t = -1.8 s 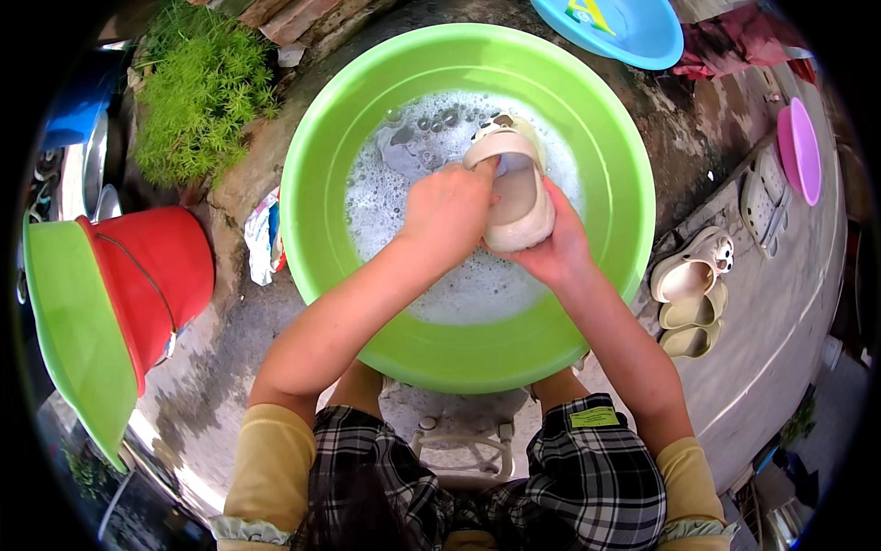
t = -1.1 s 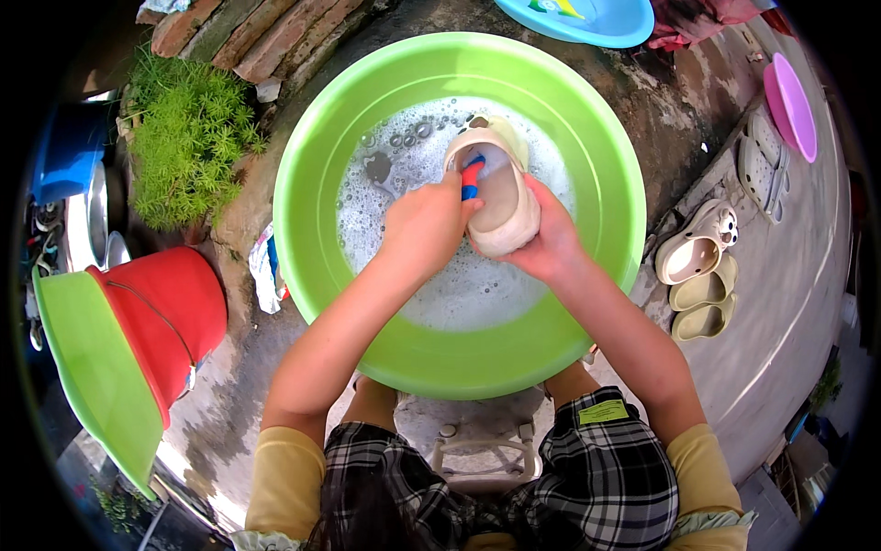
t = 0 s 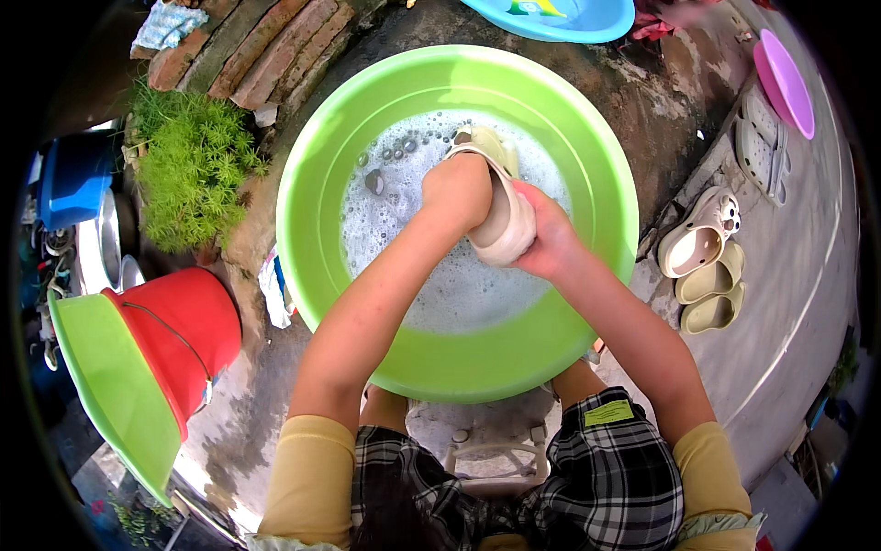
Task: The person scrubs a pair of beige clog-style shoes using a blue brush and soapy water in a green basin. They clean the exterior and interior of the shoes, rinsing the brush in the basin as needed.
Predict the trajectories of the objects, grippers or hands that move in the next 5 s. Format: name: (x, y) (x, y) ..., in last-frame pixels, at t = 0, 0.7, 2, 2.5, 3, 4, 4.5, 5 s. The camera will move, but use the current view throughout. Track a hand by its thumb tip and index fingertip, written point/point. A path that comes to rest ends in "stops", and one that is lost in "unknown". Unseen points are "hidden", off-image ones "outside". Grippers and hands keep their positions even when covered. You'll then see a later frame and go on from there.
blue scrub brush with red handle: hidden (501, 176) (497, 172) (506, 190) (516, 209) (482, 201) (467, 197) (512, 241)
left hand: (476, 196)/(473, 197) (497, 212)/(481, 213) (488, 212)/(480, 212) (501, 204)/(492, 198) (497, 273)/(491, 266) (478, 194)/(469, 186) (471, 255)/(465, 217) (495, 298)/(494, 253)
right hand: (520, 177)/(491, 179) (535, 182)/(504, 182) (531, 185)/(502, 186) (536, 182)/(504, 186) (541, 186)/(514, 186) (513, 190)/(489, 194) (523, 189)/(499, 191) (535, 190)/(509, 193)

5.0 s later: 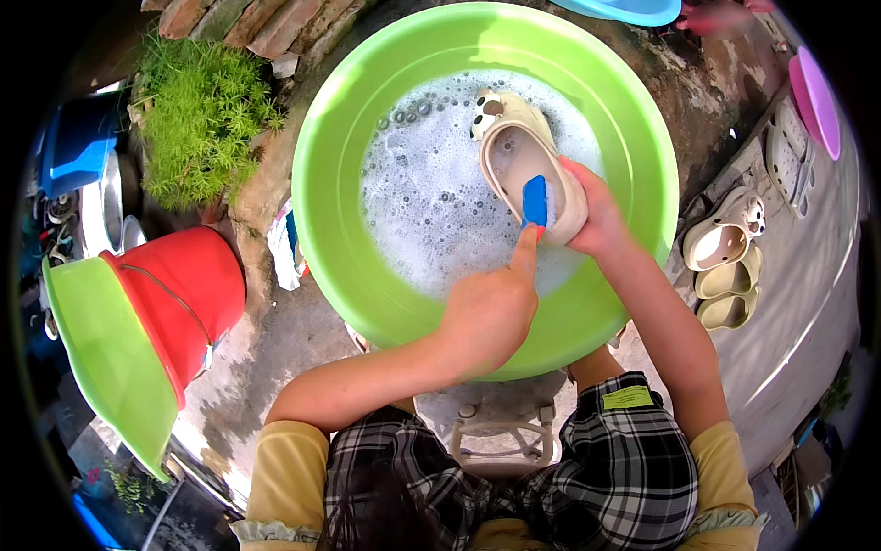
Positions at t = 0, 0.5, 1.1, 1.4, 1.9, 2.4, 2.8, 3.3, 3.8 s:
beige clog with cartoon dog face: (527, 168) (521, 156) (500, 174) (486, 179) (505, 169) (512, 171) (510, 172) (505, 176) (517, 178)
blue scrub brush with red handle: (534, 212) (545, 177) (479, 169) (486, 175) (497, 186) (503, 163) (503, 164) (508, 168) (514, 173)
left hand: (514, 273)/(513, 224) (537, 230)/(542, 186) (494, 196)/(481, 165) (486, 178)/(493, 165) (500, 203)/(506, 192) (502, 169)/(516, 170) (507, 166)/(514, 169) (512, 164)/(508, 161) (517, 188)/(514, 182)
right hand: (559, 160)/(530, 161) (562, 161)/(534, 161) (528, 167)/(510, 163) (499, 191)/(504, 173) (534, 168)/(510, 169) (536, 167)/(507, 176) (537, 174)/(507, 181) (535, 172)/(509, 178) (546, 169)/(516, 173)

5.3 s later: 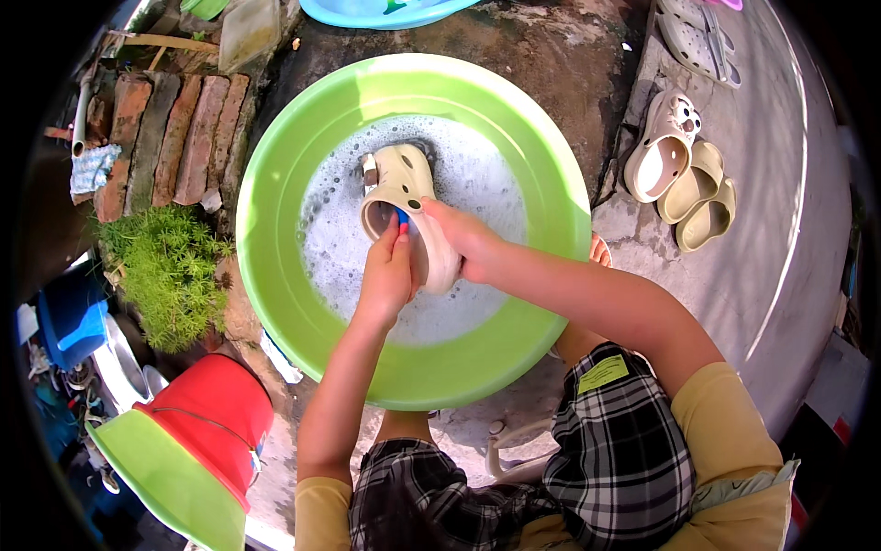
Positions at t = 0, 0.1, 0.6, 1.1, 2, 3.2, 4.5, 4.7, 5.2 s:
beige clog with cartoon dog face: (410, 212) (393, 227) (397, 189) (414, 188) (432, 183) (454, 187) (440, 206) stops
blue scrub brush with red handle: (402, 223) (401, 222) (397, 218) (374, 222) (333, 232) (378, 176) (342, 202) (388, 191) (382, 192)
left hand: (395, 225)/(405, 215) (389, 211)/(396, 201) (410, 209)/(412, 190) (415, 197)/(415, 197) (346, 278)/(334, 241) (385, 213)/(376, 181) (351, 220)/(340, 196) (390, 223)/(384, 192) (380, 226)/(374, 194)
right hand: (415, 206)/(403, 219) (393, 214)/(391, 234) (404, 177)/(404, 168) (428, 164)/(417, 182) (466, 165)/(434, 181) (483, 198)/(473, 202) (473, 208)/(471, 209) (477, 209)/(475, 208) (475, 204)/(473, 200)

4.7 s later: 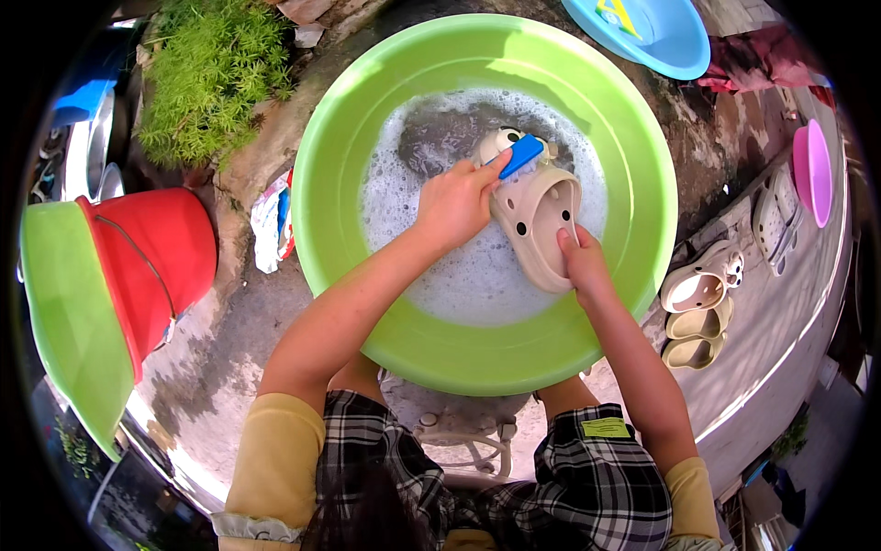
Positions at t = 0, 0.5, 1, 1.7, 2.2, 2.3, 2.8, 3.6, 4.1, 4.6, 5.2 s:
beige clog with cartoon dog face: (533, 209) (533, 203) (541, 219) (524, 216) (533, 215) (520, 215) (516, 216) (531, 207) (530, 206) (537, 201) (555, 186)
blue scrub brush with red handle: (512, 161) (507, 158) (516, 176) (466, 123) (509, 139) (474, 131) (453, 142) (520, 169) (517, 171) (439, 112) (521, 245)
left hand: (492, 189)/(508, 159) (481, 184)/(499, 154) (495, 194)/(506, 165) (453, 139)/(461, 119) (490, 163)/(498, 138) (462, 142)/(464, 121) (459, 166)/(468, 146) (507, 193)/(519, 167) (510, 207)/(525, 178) (444, 143)/(449, 112) (502, 270)/(537, 244)
right hand: (560, 230)/(552, 227) (562, 225)/(556, 220) (578, 234)/(579, 220) (567, 232)/(569, 211) (567, 234)/(568, 212) (563, 234)/(564, 211) (563, 239)/(562, 213) (561, 266)/(569, 227) (557, 264)/(571, 231) (550, 256)/(572, 232) (549, 233)/(578, 220)

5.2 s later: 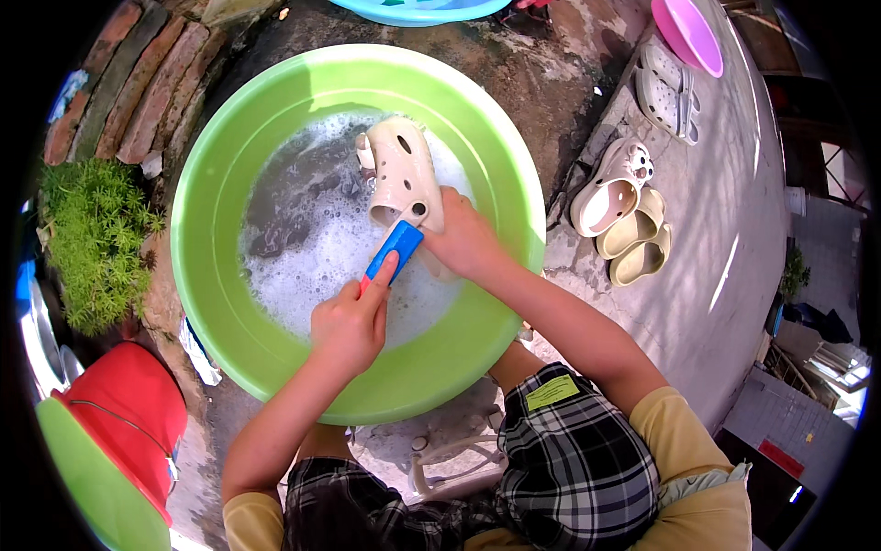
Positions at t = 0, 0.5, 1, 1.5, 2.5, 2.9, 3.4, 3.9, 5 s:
beige clog with cartoon dog face: (405, 185) (398, 192) (382, 187) (390, 204) (388, 199) (397, 203) (406, 203) (405, 208) (367, 211)
blue scrub brush with red handle: (388, 260) (329, 245) (384, 231) (273, 228) (298, 206) (357, 211) (324, 205) (353, 213) (370, 213)
left hand: (385, 291)/(400, 253) (323, 277)/(317, 238) (371, 277)/(371, 229) (282, 245)/(268, 220) (311, 238)/(295, 205) (344, 253)/(337, 209) (322, 239)/(315, 208) (337, 251)/(343, 214) (373, 214)/(385, 212)
right hand: (418, 231)/(445, 202) (403, 233)/(433, 197) (388, 235)/(413, 209) (389, 239)/(422, 216) (399, 248)/(426, 208) (409, 238)/(426, 217) (424, 209)/(429, 189) (428, 215)/(423, 204) (395, 205)/(383, 183)

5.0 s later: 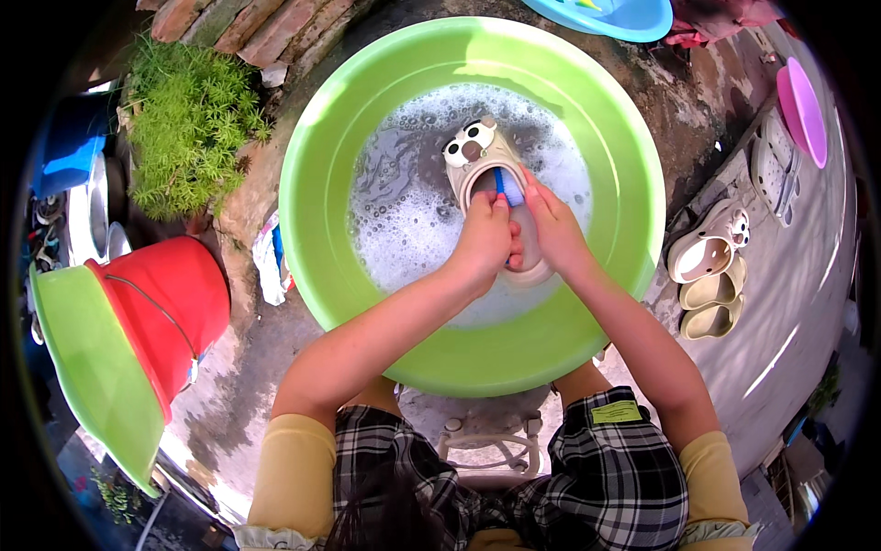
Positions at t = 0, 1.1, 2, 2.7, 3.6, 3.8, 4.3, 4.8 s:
beige clog with cartoon dog face: (496, 187) (503, 166) (490, 162) (495, 165) (494, 180) (513, 186) (473, 172) (465, 167)
blue scrub brush with red handle: (500, 190) (532, 222) (517, 216) (496, 181) (494, 215) (493, 224) (366, 165) (390, 161)
left hand: (503, 192)/(514, 194) (534, 251)/(518, 217) (517, 281)/(505, 231) (504, 238)/(489, 194) (495, 205)/(486, 190) (465, 255)/(480, 222) (349, 204)/(354, 185) (386, 204)/(383, 180)
right hand: (526, 190)/(517, 166) (538, 167)/(530, 152) (521, 164)/(521, 181) (507, 194)/(519, 190) (509, 182)/(511, 193) (536, 171)/(528, 188) (505, 230)/(518, 179) (500, 217)/(497, 149)

